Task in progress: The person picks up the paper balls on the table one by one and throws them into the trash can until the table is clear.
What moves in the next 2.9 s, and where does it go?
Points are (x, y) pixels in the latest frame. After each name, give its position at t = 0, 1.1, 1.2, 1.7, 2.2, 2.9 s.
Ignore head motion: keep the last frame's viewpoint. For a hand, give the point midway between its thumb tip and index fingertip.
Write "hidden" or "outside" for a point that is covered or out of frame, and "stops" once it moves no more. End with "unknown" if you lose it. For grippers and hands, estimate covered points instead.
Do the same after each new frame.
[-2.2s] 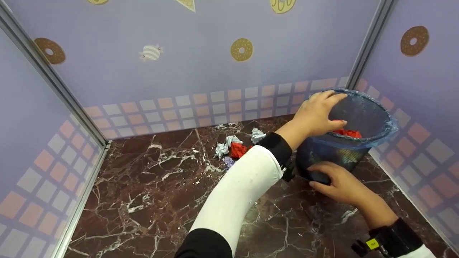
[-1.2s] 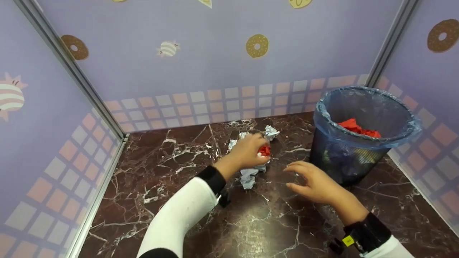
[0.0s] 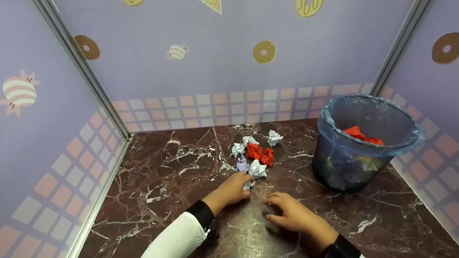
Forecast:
pale blue crumpled paper ball: (248, 186) (290, 128) (299, 122) (331, 110) (352, 115) hidden
left hand: (249, 185) (292, 128) (301, 122) (333, 109) (353, 114) (339, 108)
right hand: (263, 206) (314, 184) (319, 185) (337, 184) stops

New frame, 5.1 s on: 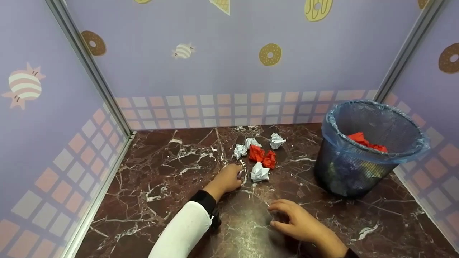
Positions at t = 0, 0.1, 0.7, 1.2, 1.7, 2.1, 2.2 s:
purple crumpled paper ball: (240, 174) (240, 174) (241, 173) (252, 160) (265, 136) (288, 117) (293, 115)
left hand: (236, 176) (236, 176) (237, 174) (247, 163) (260, 140) (284, 121) (286, 120)
right hand: (266, 213) (266, 213) (269, 209) (283, 201) (308, 198) (329, 196) (330, 196)

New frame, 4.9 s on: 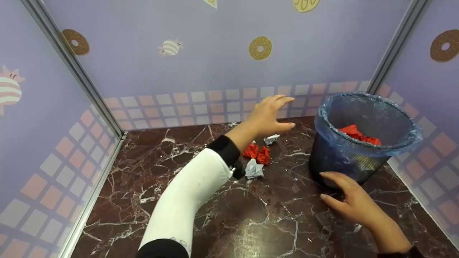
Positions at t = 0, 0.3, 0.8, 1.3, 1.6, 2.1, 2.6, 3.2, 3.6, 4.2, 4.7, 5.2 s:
white crumpled paper ball: (254, 169) (254, 169) (254, 169) (254, 169) (248, 170) (247, 174) (246, 174) (247, 175) (248, 175) (260, 142) (306, 104) (367, 90)

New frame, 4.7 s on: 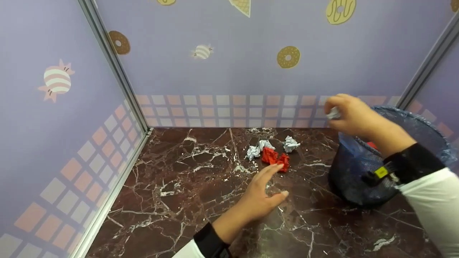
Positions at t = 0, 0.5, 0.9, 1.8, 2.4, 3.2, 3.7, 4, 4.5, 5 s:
white crumpled paper ball: (334, 113) (399, 104) (414, 115) (391, 141) stops
left hand: (282, 175) (308, 177) (322, 189) (303, 187) (258, 189) (227, 198) (219, 203) stops
right hand: (327, 117) (384, 107) (402, 118) (383, 117) (337, 97) (292, 125) (287, 144) (287, 149) stops

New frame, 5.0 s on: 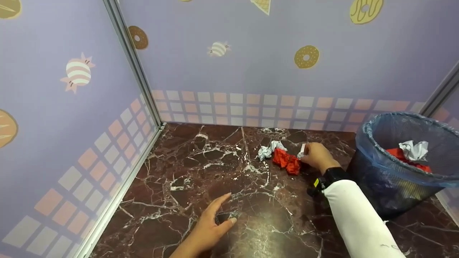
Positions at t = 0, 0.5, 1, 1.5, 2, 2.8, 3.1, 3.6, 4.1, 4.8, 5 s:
white crumpled paper ball: (302, 150) (303, 148) (302, 153) (302, 158) (304, 152) (315, 107) (349, 97) (416, 107) (425, 117) (400, 152) (400, 152)
left hand: (231, 203) (231, 203) (230, 204) (231, 204) (233, 203) (256, 196) (274, 199) (292, 210) (293, 209) (284, 208) (276, 206)
right hand: (300, 154) (301, 150) (297, 155) (298, 160) (302, 152) (312, 112) (343, 103) (404, 111) (414, 120) (398, 113) (378, 107)

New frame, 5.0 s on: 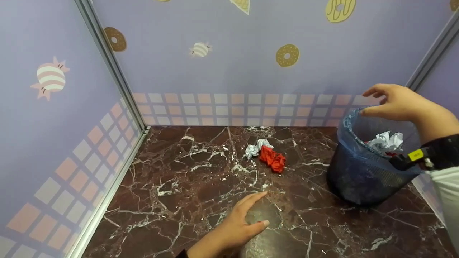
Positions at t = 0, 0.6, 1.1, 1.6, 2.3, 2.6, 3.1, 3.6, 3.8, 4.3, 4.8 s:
red crumpled paper ball: (278, 163) (278, 163) (278, 163) (277, 163) (279, 168) (278, 168) (280, 164) (281, 159) (282, 144) (309, 108) (375, 96)
left hand: (265, 204) (241, 205) (219, 205) (211, 201) (206, 198) (207, 198) (207, 197) (210, 189) (217, 180) (252, 162) (291, 153)
right hand: (356, 102) (290, 115) (274, 147) (274, 165) (276, 169) (277, 170) (276, 170) (277, 161) (279, 147) (302, 114) (366, 102)

